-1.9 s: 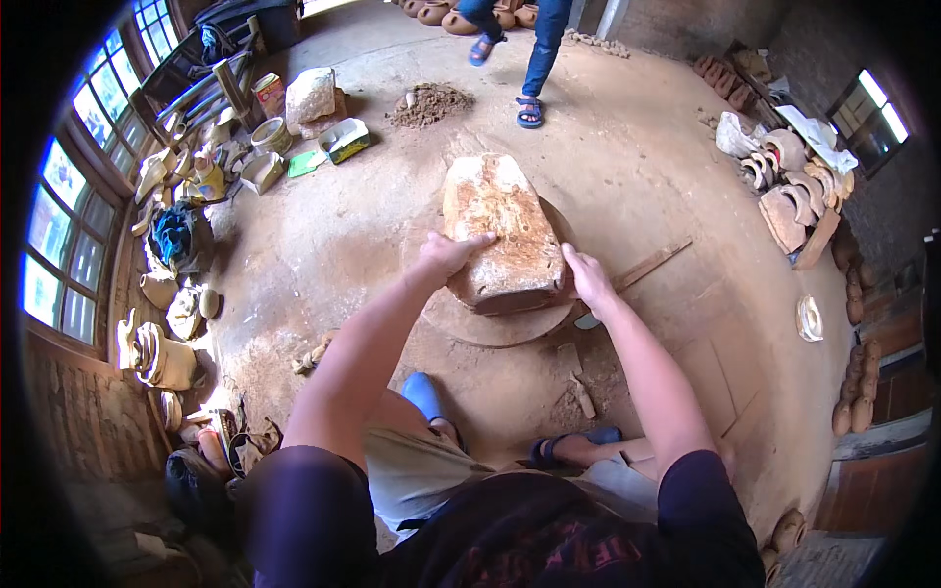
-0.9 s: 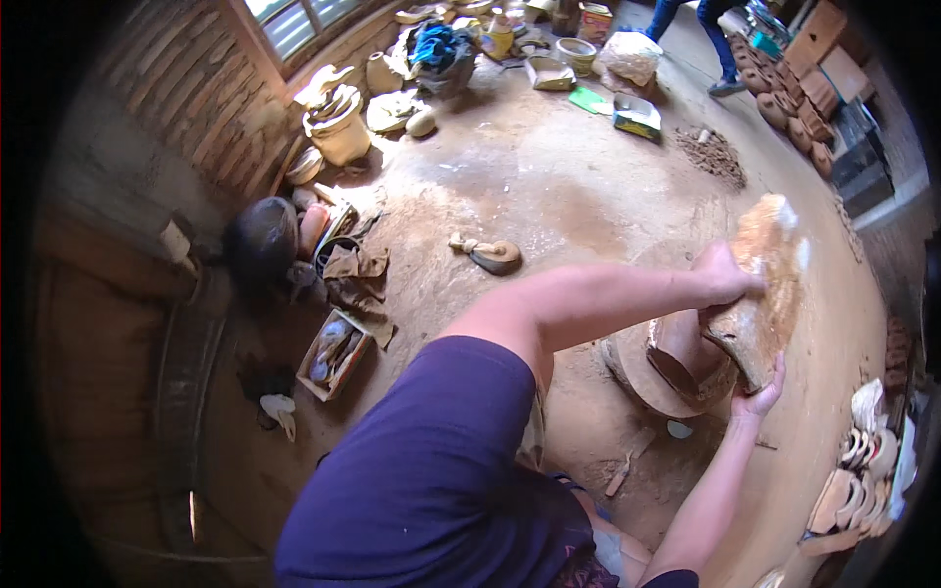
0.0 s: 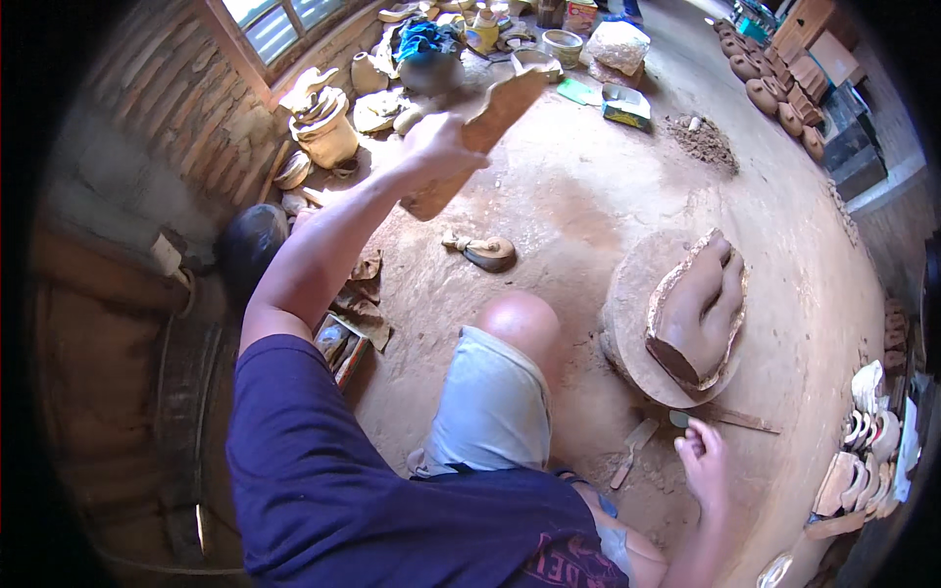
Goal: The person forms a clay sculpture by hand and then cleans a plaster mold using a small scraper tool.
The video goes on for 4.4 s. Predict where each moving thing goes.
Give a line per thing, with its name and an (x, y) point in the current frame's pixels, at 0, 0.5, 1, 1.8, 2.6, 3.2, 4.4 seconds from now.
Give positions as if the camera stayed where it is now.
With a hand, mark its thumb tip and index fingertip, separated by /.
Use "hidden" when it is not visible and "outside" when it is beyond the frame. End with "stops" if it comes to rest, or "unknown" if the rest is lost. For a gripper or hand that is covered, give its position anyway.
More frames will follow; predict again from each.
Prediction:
white plaster mold half: (478, 135) (439, 172) (429, 203) (435, 213) stops
small lump of clay: hidden hidden hidden hidden hidden (667, 550) (775, 560)
left hand: (484, 163)/(455, 140) (437, 208)/(422, 191) (446, 236)/(438, 225) (592, 222)/(586, 219) (626, 339)/(633, 307) (615, 296)/(607, 276) (812, 391)/(801, 392)
right hand: (681, 444)/(691, 425) (682, 499)/(694, 486) (679, 491)/(693, 479) (671, 571)/(671, 571) (658, 530)/(661, 545) (680, 549)/(669, 554) (784, 586)/(806, 551)

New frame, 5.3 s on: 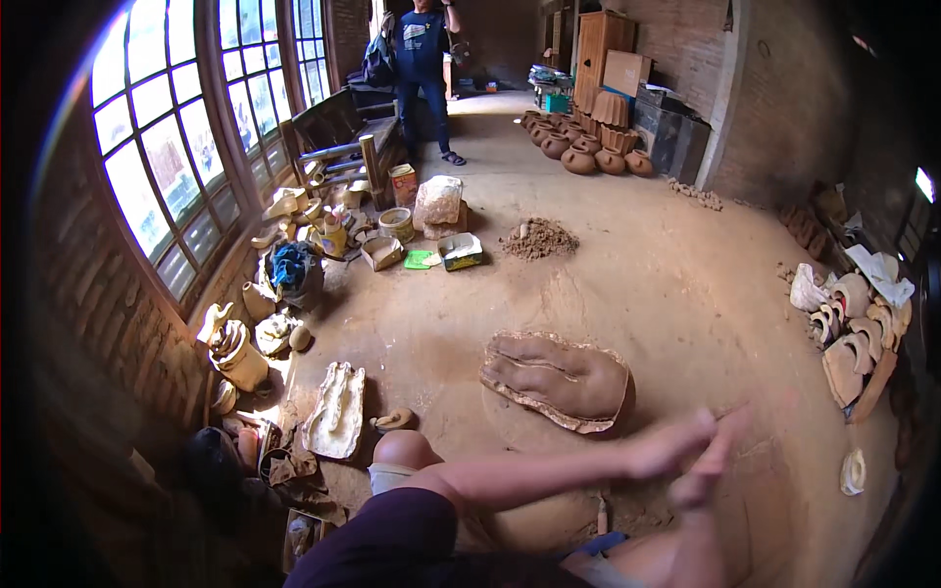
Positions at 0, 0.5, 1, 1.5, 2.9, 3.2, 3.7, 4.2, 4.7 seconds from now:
small lump of clay: (712, 438) (686, 435) (656, 429) (655, 422) hidden hidden hidden hidden (479, 356)
left hand: (698, 405)/(711, 404) (671, 416)/(681, 398) (646, 355)/(681, 362) (631, 374)/(670, 385) (566, 362)/(551, 363) (565, 341)/(546, 343) (539, 335)/(520, 342) (512, 336)/(495, 355) (504, 329)/(490, 351)
right hand: (731, 477)/(769, 390) (692, 434)/(690, 425) (675, 483)/(728, 403) (676, 462)/(698, 456) unknown

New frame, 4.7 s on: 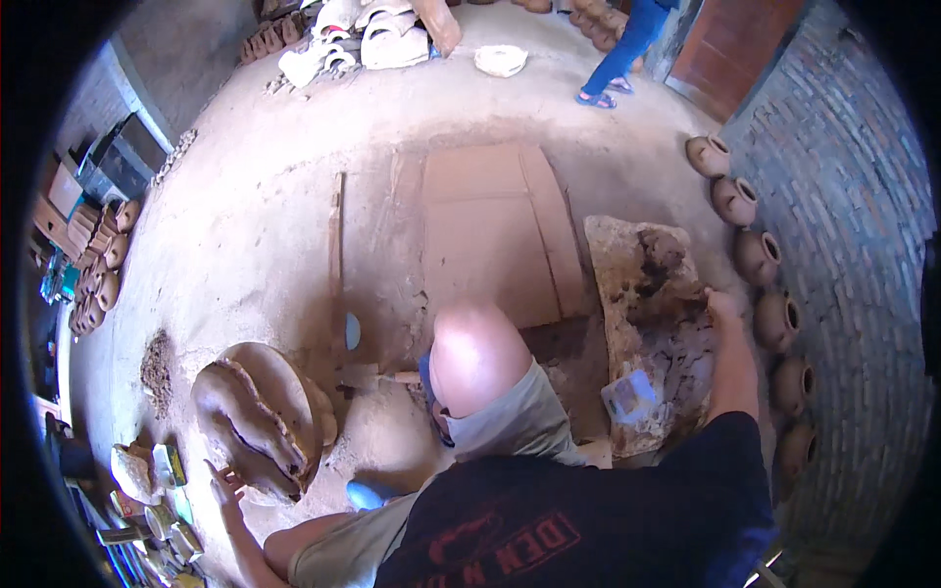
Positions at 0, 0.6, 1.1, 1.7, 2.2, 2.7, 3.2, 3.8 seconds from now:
small lump of clay: (235, 482) (243, 483) (264, 479) (306, 469) (277, 477) (263, 475) (275, 462) (281, 449)
left hand: (206, 458)/(232, 467) (224, 474)/(246, 474) (253, 430)/(277, 439) (280, 451)/(312, 452) (262, 461)/(283, 465) (250, 476)/(264, 465) (270, 453)/(278, 453) (286, 440)/(281, 446)
right hand: (701, 290)/(707, 305) (697, 279)/(701, 274) (515, 185)/(522, 186) (312, 454)/(299, 444) (276, 466)/(259, 457) (235, 420)/(235, 412) (225, 405)/(224, 399) (232, 408)/(236, 406)

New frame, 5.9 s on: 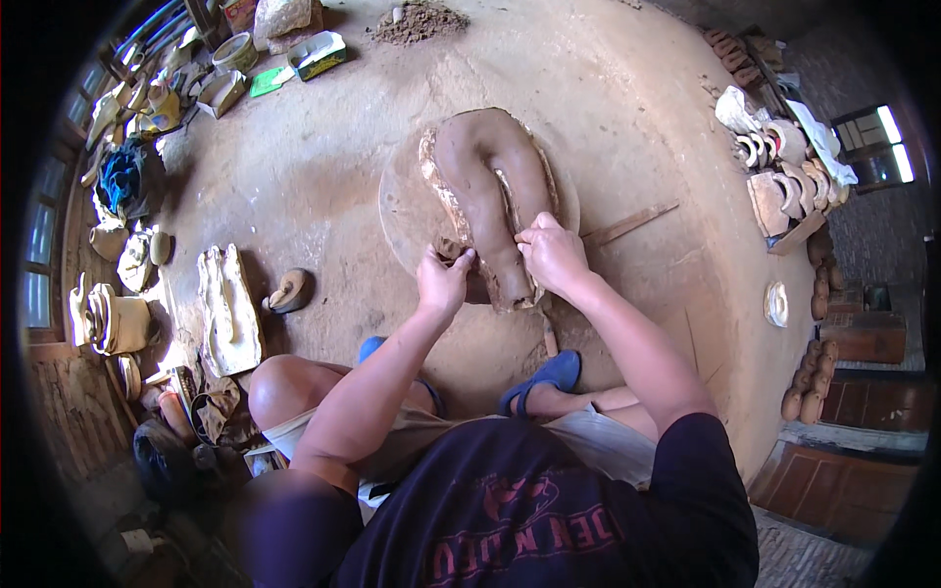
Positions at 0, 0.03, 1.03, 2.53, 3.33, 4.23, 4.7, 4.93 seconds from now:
clay legs sculpture in its mold half: (488, 198) (489, 199) (502, 212) (490, 206) (485, 188) (480, 183) (479, 188) (475, 194)
small lump of clay: (448, 250) (449, 250) (427, 248) (379, 236) (445, 259) (450, 263) (477, 281) (516, 338)
left hand: (471, 254)/(458, 251) (471, 253)/(459, 251) (446, 232)/(446, 246) (372, 221)/(373, 217) (460, 260)/(445, 248) (453, 268)/(442, 241) (493, 296)/(477, 277) (521, 316)/(527, 336)
right hand: (526, 245)/(523, 242) (524, 247)/(523, 244) (518, 324)/(519, 307) (562, 319)/(569, 319) (520, 257)/(519, 247) (472, 255)/(471, 250) (523, 314)/(521, 288) (522, 337)/(524, 312)

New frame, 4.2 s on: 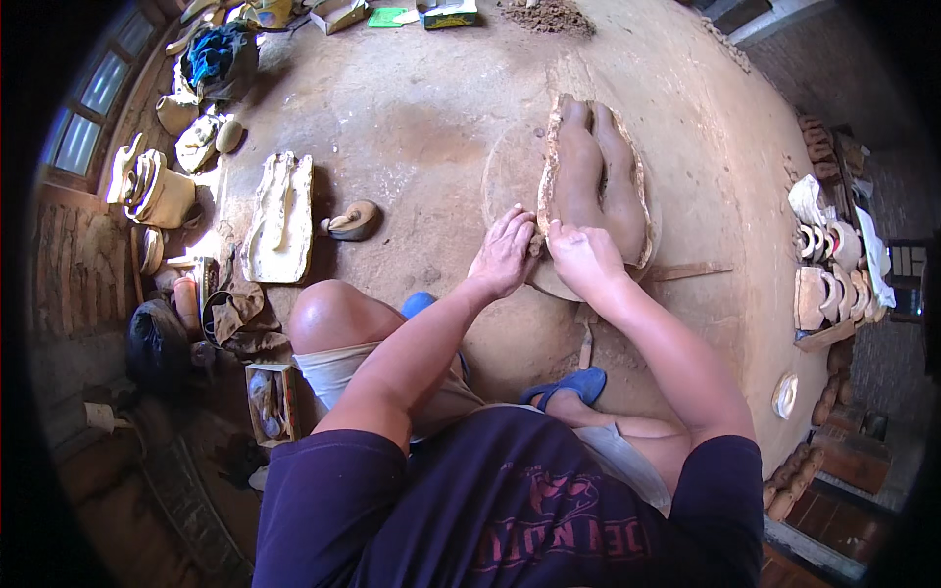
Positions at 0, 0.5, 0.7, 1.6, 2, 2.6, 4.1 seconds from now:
clay legs sculpture in its mold half: (595, 182) (596, 186) (592, 190) (592, 194) (585, 199) (585, 206) (599, 200)
small lump of clay: (534, 245) (555, 271) (582, 335) (514, 210) (483, 161) (487, 200) (585, 309)
left hand: (535, 251)/(533, 223) (565, 290)/(555, 268) (595, 316)/(588, 338) (573, 215)/(561, 234) (497, 147)/(488, 160) (497, 188)/(490, 200) (593, 294)/(580, 320)
right hand: (564, 245)/(563, 240) (596, 315)/(602, 290) (589, 336)/(600, 313) (641, 282)/(645, 277) (642, 243)/(645, 241) (623, 241)/(627, 233) (599, 314)/(603, 307)

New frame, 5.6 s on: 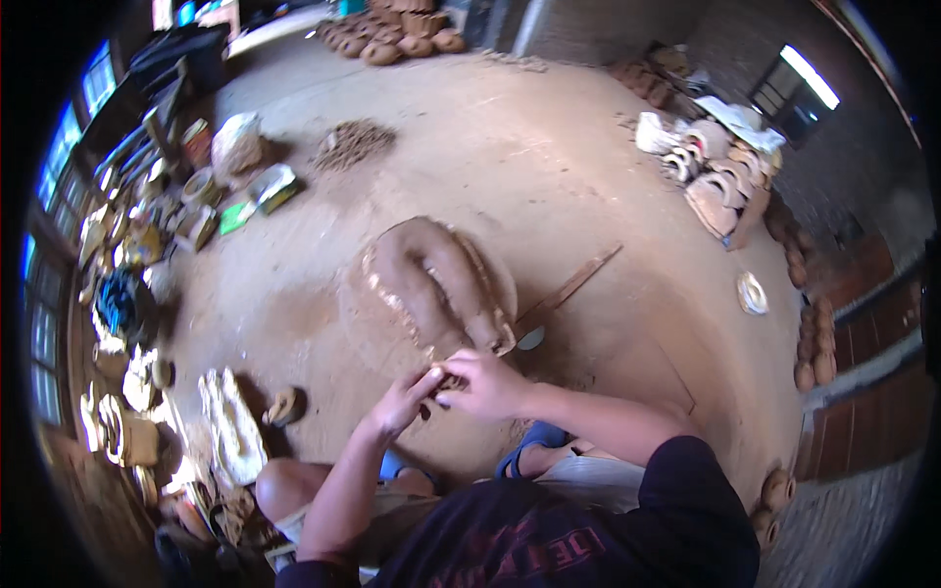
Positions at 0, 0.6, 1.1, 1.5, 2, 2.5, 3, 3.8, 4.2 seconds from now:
clay legs sculpture in its mold half: (437, 287) (437, 287) (437, 300) (429, 306) (426, 310) (425, 309) (425, 308) (429, 300) (430, 296)
round banding wheel: (428, 294) (428, 294) (415, 305) (418, 310) (422, 316) (419, 314) (419, 314) (413, 308) (410, 310)
small lump of clay: (444, 385) (416, 358) (399, 340) (364, 328) (350, 317) (350, 319) (356, 326) (365, 334) (386, 339)
left hand: (436, 365)/(452, 380) (422, 339)/(443, 365) (411, 341)/(396, 342) (375, 323)/(366, 328) (358, 314)/(353, 319) (357, 316)/(353, 320) (366, 321)/(354, 324) (369, 328)/(358, 332) (391, 339)/(388, 339)
right hand: (444, 393)/(444, 380) (456, 349)/(461, 340) (449, 297)/(445, 289) (434, 290)/(424, 293) (430, 296)/(427, 298) (465, 283)/(447, 279) (457, 297)/(444, 281) (459, 346)/(437, 318) (438, 360)/(431, 339)

